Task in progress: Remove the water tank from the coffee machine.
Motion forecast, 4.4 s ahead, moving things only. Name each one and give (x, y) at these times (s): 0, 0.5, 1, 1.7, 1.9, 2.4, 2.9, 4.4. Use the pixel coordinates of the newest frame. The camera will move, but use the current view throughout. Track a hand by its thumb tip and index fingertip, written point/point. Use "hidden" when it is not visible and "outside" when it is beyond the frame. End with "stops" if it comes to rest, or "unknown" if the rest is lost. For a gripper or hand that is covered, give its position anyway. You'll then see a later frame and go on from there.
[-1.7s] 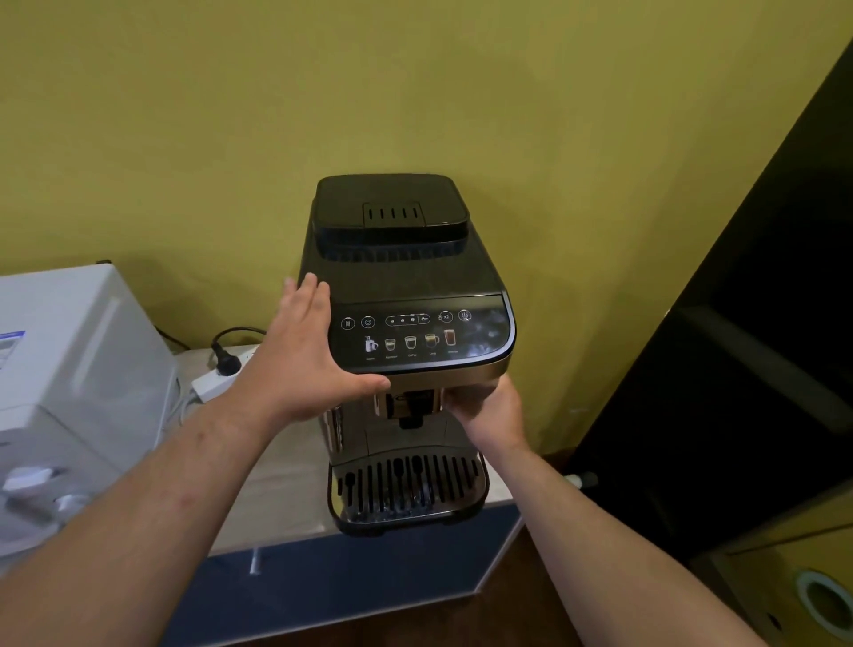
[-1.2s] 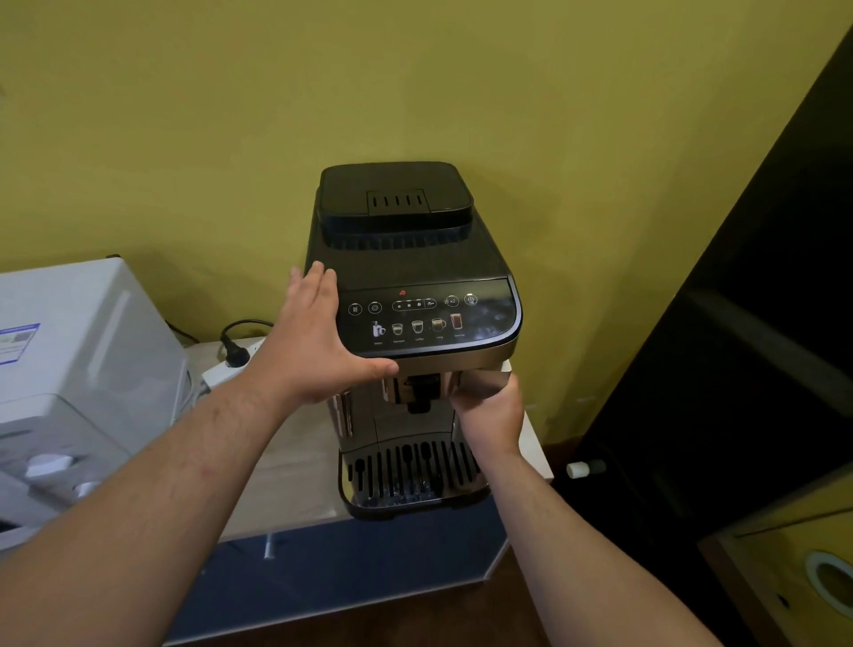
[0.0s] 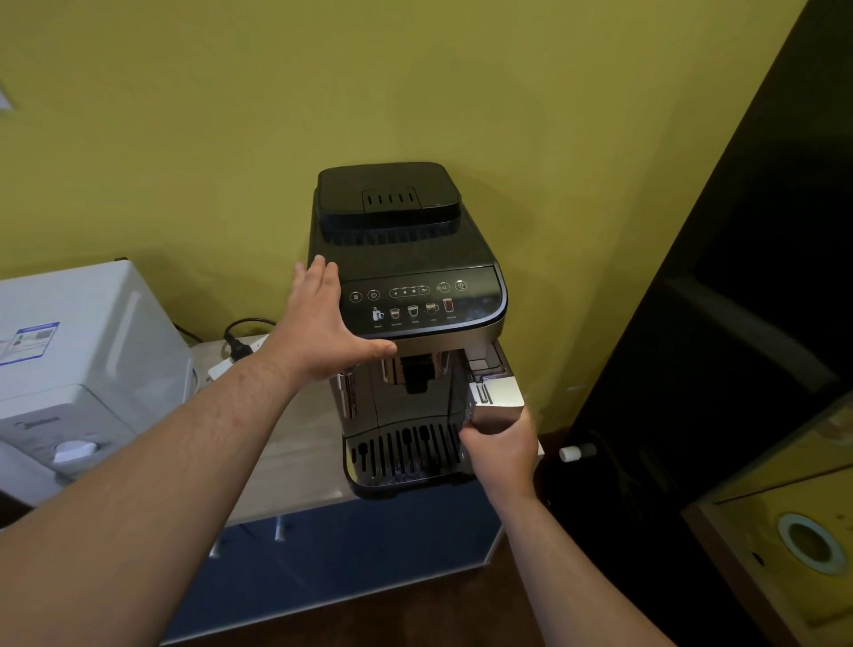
clear water tank with silver end: (485, 398) (491, 413) (506, 453) (627, 552) (676, 560) (737, 543) (706, 453) (660, 404)
narrow clear tank lid: (485, 360) (488, 370) (496, 398) (577, 452) (599, 451) (627, 452) (534, 420) (497, 392)
left hand: (397, 344)/(329, 256) (396, 344)/(326, 257) (394, 344)/(327, 258) (611, 491)/(590, 496) (659, 482)/(633, 498) (686, 468)/(684, 489) (589, 426)/(576, 424) (544, 353)/(529, 352)
right hand: (460, 431)/(492, 405) (463, 446)/(503, 427) (481, 525)/(523, 494) outside/(693, 639) outside outside/(832, 630) (732, 552)/(770, 505) (710, 458)/(736, 415)

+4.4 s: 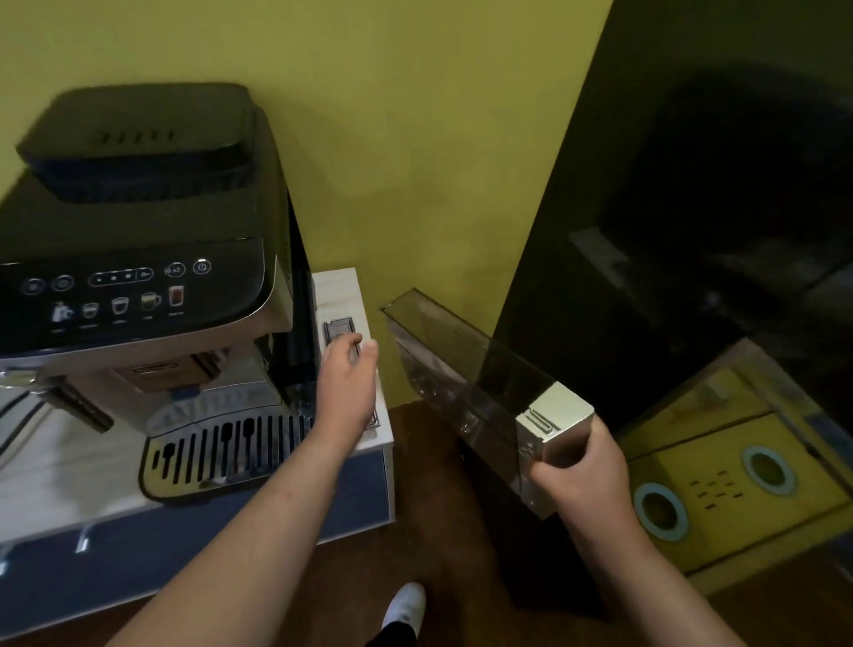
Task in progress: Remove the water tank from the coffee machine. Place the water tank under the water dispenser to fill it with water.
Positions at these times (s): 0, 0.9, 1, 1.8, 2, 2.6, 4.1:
clear water tank with silver end: (480, 403) outside outside outside hidden hidden outside
narrow clear tank lid: (349, 374) (353, 392) stops
left hand: (369, 339)/(365, 334) (393, 608)/(411, 595) outside/(420, 632) outside outside outside outside
right hand: (523, 465)/(553, 418) outside outside unknown

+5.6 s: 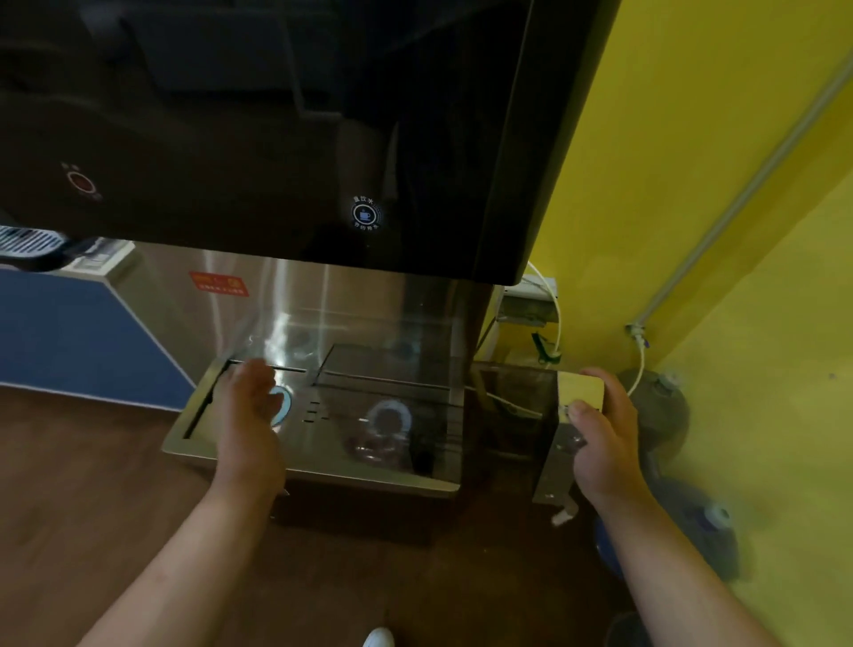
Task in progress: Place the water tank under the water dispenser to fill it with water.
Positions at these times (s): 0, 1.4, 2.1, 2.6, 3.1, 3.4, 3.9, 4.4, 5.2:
clear water tank with silver end: (420, 420) (408, 349) (406, 354) (406, 355) (405, 355) (404, 354) (403, 355) (400, 351) (398, 350)
left hand: (259, 373)/(273, 358) (319, 313)/(285, 276) (305, 305)/(318, 306) (310, 312)/(313, 309) (308, 311)/(311, 308) (307, 318)/(314, 312) (306, 318)/(313, 315) (306, 314)/(313, 311) (304, 313)/(306, 307)
right hand: (565, 406)/(558, 384) (505, 311)/(499, 306) (499, 321)/(494, 309) (501, 326)/(494, 317) (503, 326)/(498, 317) (504, 329)/(498, 318) (502, 327)/(497, 316) (500, 323)/(496, 311) (497, 321)/(490, 312)

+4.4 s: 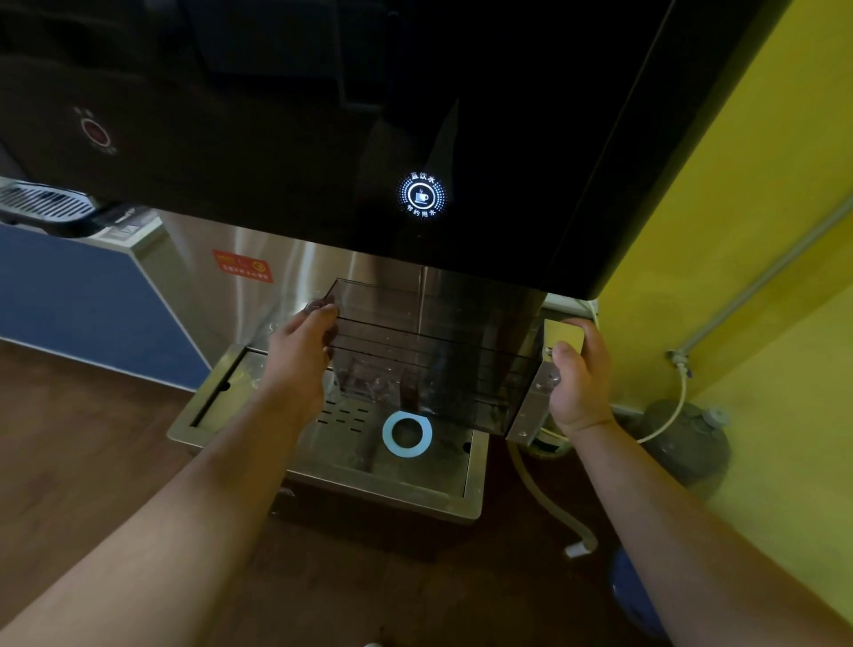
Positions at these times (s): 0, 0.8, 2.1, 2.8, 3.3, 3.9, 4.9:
clear water tank with silver end: (437, 363) (434, 361) (437, 360) (438, 357) (438, 357) (445, 358) (440, 382)
left hand: (334, 309)/(342, 306) (332, 308)/(335, 301) (331, 305)/(332, 299) (330, 306)/(336, 299) (326, 302)/(334, 298) (371, 302)/(365, 266) (311, 324)/(342, 333)
right hand: (559, 342)/(553, 328) (554, 339)/(546, 328) (556, 338)/(550, 324) (554, 332)/(546, 315) (550, 333)/(544, 312) (552, 332)/(542, 315) (564, 352)/(552, 337)

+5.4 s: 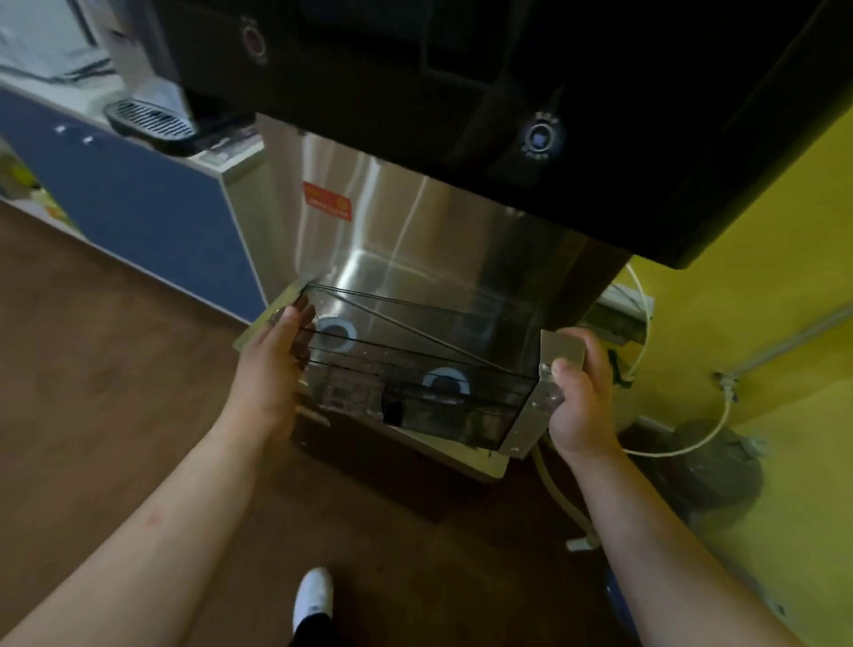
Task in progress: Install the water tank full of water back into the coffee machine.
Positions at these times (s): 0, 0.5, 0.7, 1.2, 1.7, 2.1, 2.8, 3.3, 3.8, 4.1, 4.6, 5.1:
clear water tank with silver end: (426, 374) (230, 340) (139, 318) outside outside outside (38, 33) (60, 35) (73, 46) (87, 58) (90, 61) (80, 57)
narrow clear tank lid: (231, 145) (231, 145) (231, 145) (231, 145) (231, 145) (231, 145) (231, 145) (231, 145) (231, 145) (231, 145) (230, 144) (238, 101)
left hand: (293, 306)/(321, 304) (88, 309)/(109, 293) (5, 299)/(30, 276) outside outside outside outside (5, 22)/(5, 4) (38, 49)/(35, 20) stops
right hand: (554, 360)/(546, 342) (343, 324)/(349, 300) (259, 300)/(260, 275) (106, 228)/(117, 210) (81, 156)/(82, 141) (66, 86)/(80, 85) (118, 26)/(115, 23) (141, 26)/(143, 45) (150, 32)/(149, 49) (185, 43)/(182, 47) (229, 130)/(221, 130) (227, 96)/(229, 102)

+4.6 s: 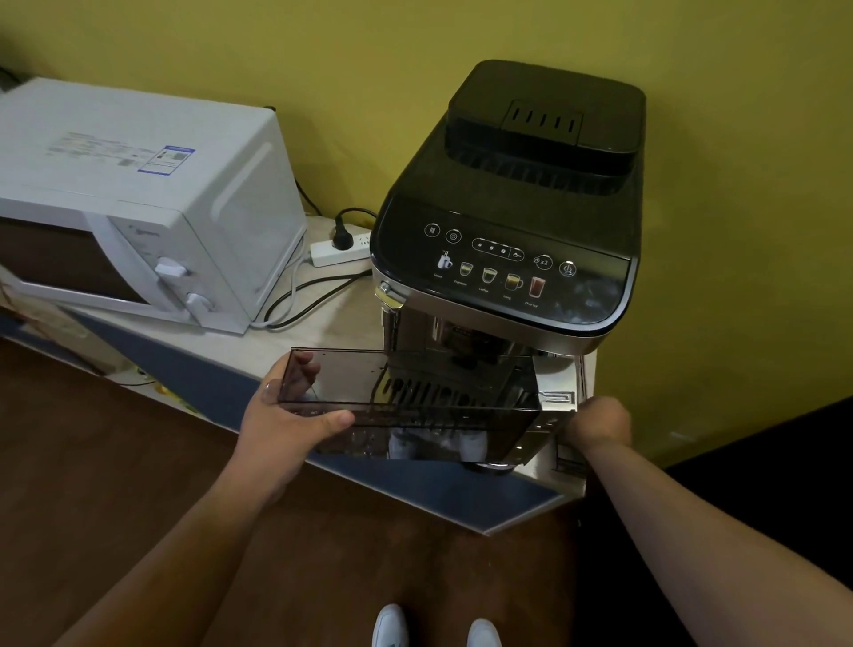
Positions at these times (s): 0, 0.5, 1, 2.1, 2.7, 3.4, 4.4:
clear water tank with silver end: (424, 410) (415, 412) (420, 417) (402, 427) (400, 422) (421, 417) (427, 456)
narrow clear tank lid: (573, 434) (650, 411) (664, 385) (397, 386) (397, 386) (413, 386) (428, 415)
left hand: (345, 420)/(320, 359) (348, 421)/(325, 364) (345, 427)/(323, 372) (343, 437)/(321, 373) (342, 438)/(325, 376) (345, 439)/(327, 377) (341, 409)/(335, 374)
right hand: (575, 416)/(574, 425) (660, 426)/(661, 433) (693, 438)/(695, 430) (425, 394)/(421, 396) (437, 388)/(431, 371) (540, 456)/(521, 385) (506, 573)/(528, 469)

